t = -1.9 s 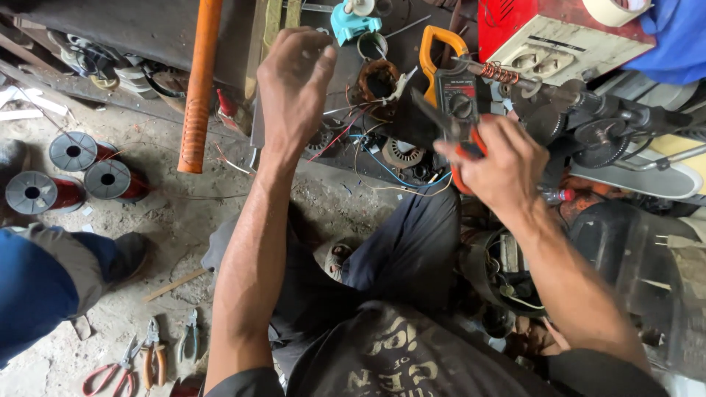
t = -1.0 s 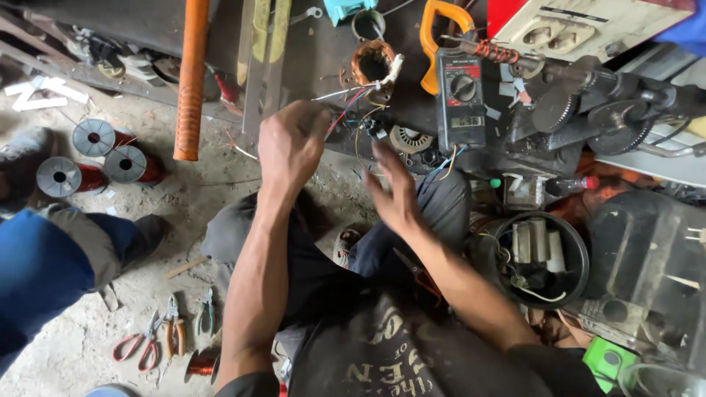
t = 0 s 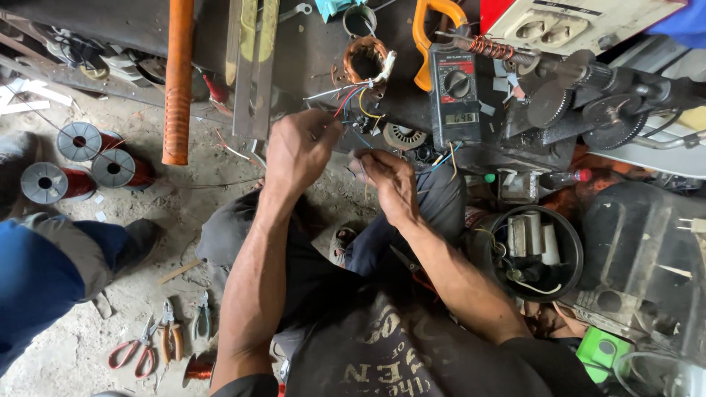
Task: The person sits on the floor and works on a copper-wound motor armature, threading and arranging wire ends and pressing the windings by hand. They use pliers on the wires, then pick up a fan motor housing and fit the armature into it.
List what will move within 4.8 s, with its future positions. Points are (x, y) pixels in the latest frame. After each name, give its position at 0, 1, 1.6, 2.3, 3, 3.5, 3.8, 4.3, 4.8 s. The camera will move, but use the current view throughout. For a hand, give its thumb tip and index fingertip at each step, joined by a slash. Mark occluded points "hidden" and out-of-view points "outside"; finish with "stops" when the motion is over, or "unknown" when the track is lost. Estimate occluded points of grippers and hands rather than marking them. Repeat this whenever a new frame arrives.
copper-wound motor stator with lead wires: (366, 62) (366, 62) (366, 62) (366, 62) (366, 62) (366, 62) (366, 62) (366, 62) (352, 45)
thin wooden stick: hidden hidden (382, 165) (379, 112) (386, 116) (414, 149) (478, 138) hidden hidden
left hand: (337, 128)/(339, 125) (379, 113)/(380, 112) (371, 111)/(378, 95) (349, 116)/(348, 116) (346, 114)/(349, 116) (350, 119)/(349, 129) (319, 86)/(305, 58) (344, 132)/(341, 107) (354, 140)/(350, 118)
right hand: (364, 156)/(354, 151) (379, 161)/(374, 159) (370, 187)/(364, 191) (347, 130)/(344, 131) (367, 134)/(358, 147) (378, 148)/(369, 160) (433, 156)/(434, 154) (368, 183)/(379, 152) (326, 72)/(352, 54)

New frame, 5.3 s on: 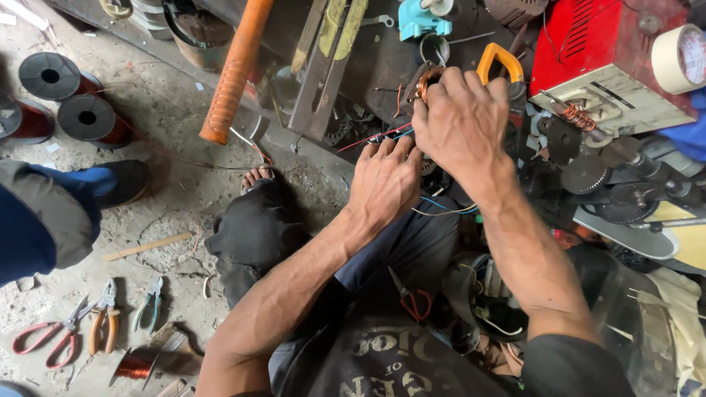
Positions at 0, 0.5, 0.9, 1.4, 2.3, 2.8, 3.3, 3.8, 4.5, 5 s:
copper-wound motor stator with lead wires: (428, 86) (430, 89) (432, 89) (437, 101) (348, 124) (355, 130) (359, 122) (355, 119) (365, 126) (367, 131)
clamp multimeter with orange jaws: (512, 99) (512, 99) (512, 99) (512, 99) (508, 134) (464, 48) (458, 45) stops
thin wooden stick: hidden hidden hidden hidden hidden hidden hidden (487, 195) (421, 217) (445, 206)
left hand: (412, 171)/(412, 155) (412, 174)/(415, 152) (411, 168)/(410, 155) (399, 120)/(391, 94) (327, 63)/(361, 84) (327, 84)/(377, 98) (323, 84)/(374, 102) (308, 80)/(361, 92) (321, 86)/(370, 95) (332, 88)/(379, 103)
right hand: (421, 98)/(435, 96) (416, 107)/(439, 102) (420, 117)/(436, 98) (428, 134)/(443, 118) (474, 164)/(507, 142) (448, 85)/(476, 54) (499, 85)/(502, 68) (480, 197)/(489, 186) (414, 222)/(416, 214) (447, 213)/(446, 202)

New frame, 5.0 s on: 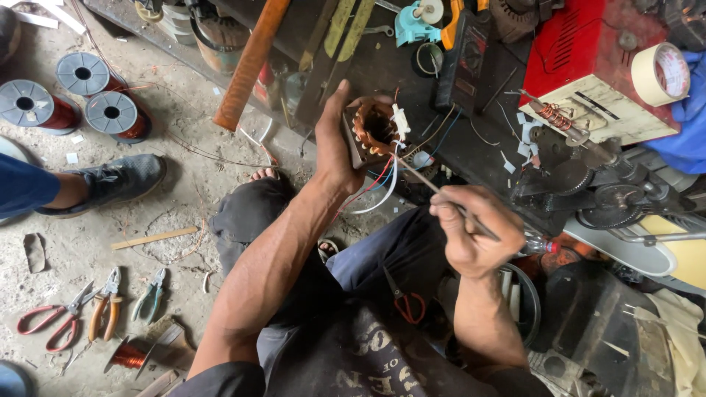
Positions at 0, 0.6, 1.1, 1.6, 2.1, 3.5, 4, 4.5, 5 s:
red-handled scissors: (403, 300) (403, 300) (403, 300) (403, 300) (403, 300) (403, 300) (403, 300) (403, 300) (450, 288)
copper-wound motor stator with lead wires: (375, 128) (384, 135) (386, 144) (390, 145) (395, 164) (502, 166) (499, 137) hidden hidden
white insulation strip: hidden hidden hidden hidden hidden (543, 155) (463, 114) hidden hidden
left hand: (343, 82)/(387, 100) (363, 87)/(396, 107) (370, 92)/(399, 115) (375, 91)/(404, 118) (385, 97)/(428, 131) (411, 119)/(426, 138) (415, 112)/(408, 96) (392, 90)/(383, 80) unknown
right hand: (445, 202)/(444, 192) (392, 168)/(402, 146) (394, 169)/(398, 163) (385, 174)/(398, 167) (491, 115)/(490, 124) (475, 192)/(524, 143) (454, 161)/(529, 118) (461, 264)/(464, 260) (447, 290)/(457, 281)

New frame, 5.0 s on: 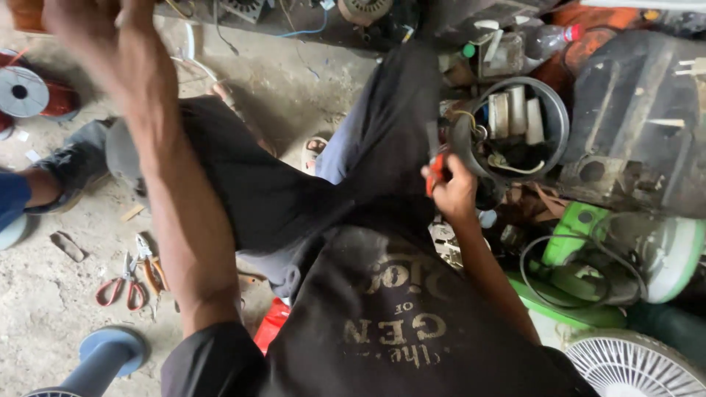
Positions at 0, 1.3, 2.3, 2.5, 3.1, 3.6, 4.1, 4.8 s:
right hand: (427, 174)/(434, 161) (413, 96)/(402, 90) (252, 160)/(241, 149) (260, 162)/(248, 169) (268, 188)/(252, 189) (257, 205)/(240, 203) (242, 204)/(236, 200) (244, 232)/(237, 229)

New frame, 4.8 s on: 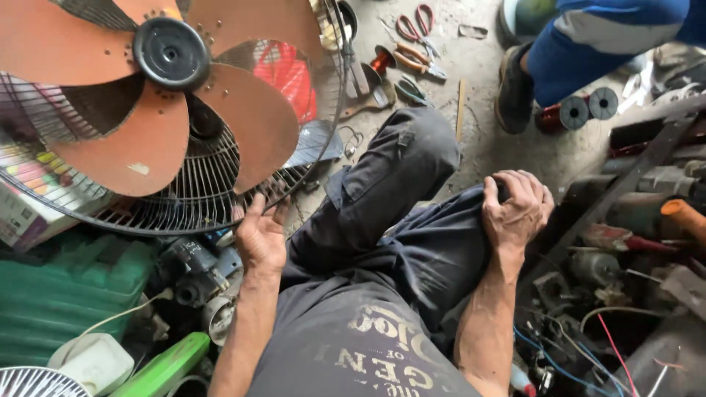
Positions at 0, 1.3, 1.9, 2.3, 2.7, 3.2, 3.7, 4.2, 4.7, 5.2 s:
fan with orange blades and wire guard: (171, 54) (46, 80) outside outside outside (295, 9) hidden hidden hidden hidden
dark grey fan base with neck: (314, 144) (314, 144) (314, 144) (314, 144) (314, 144) (314, 144) (314, 144) (272, 160) (268, 150) (275, 142)
left hand: (258, 198)/(250, 187) (69, 219)/(86, 180) (115, 231)/(118, 200) (249, 15)/outside (295, 14)/(287, 7) (296, 20)/(303, 23) (348, 217)/(362, 200) (254, 189)/(264, 191) (233, 169)/(241, 173) (243, 176)/(231, 177)
right hand: (485, 179)/(493, 177) outside/(453, 4) (306, 4)/outside (401, 76)/(398, 72) (435, 163)/(431, 156) (460, 201)/(458, 193) (484, 227)/(488, 216) (432, 237)/(437, 218) (436, 232)/(432, 213) (436, 237)/(448, 217)

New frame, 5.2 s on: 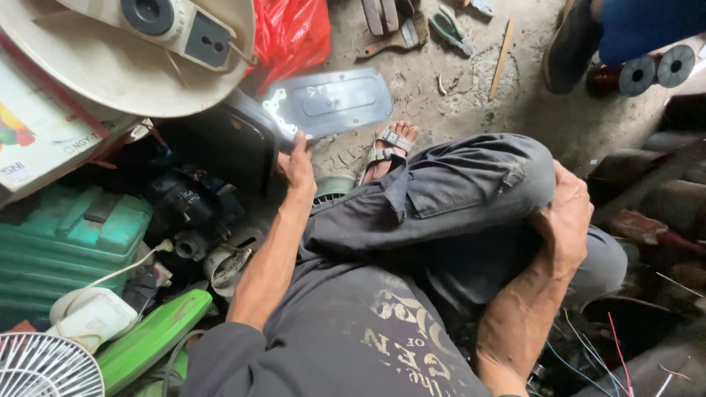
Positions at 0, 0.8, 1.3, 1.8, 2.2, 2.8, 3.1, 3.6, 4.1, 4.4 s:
dark grey fan base with neck: (328, 104) (499, 149) (562, 188) outside (688, 207) (446, 264) (401, 283) (393, 326) (412, 337) (412, 337)
metal motor housing with rotor: hidden (382, 136) (424, 119) (509, 121) (504, 129) (423, 68) (397, 137) (422, 199) (384, 243) (333, 230)
left hand: (299, 138)/(285, 141) (440, 175)/(425, 158) (450, 212)/(436, 180) (342, 204)/(344, 205) (498, 190)/(467, 96) (421, 80)/(412, 69) (367, 150)/(379, 137) (352, 269)/(379, 175) (395, 313)/(377, 190) (357, 342)/(348, 210)
right hand: (524, 189)/(537, 167) (508, 153)/(533, 106) (583, 140)/(576, 142) outside outside (409, 269)/(430, 254) (391, 310)/(403, 290) (386, 261)/(416, 216) (472, 275)/(481, 231) (421, 197)/(415, 176)

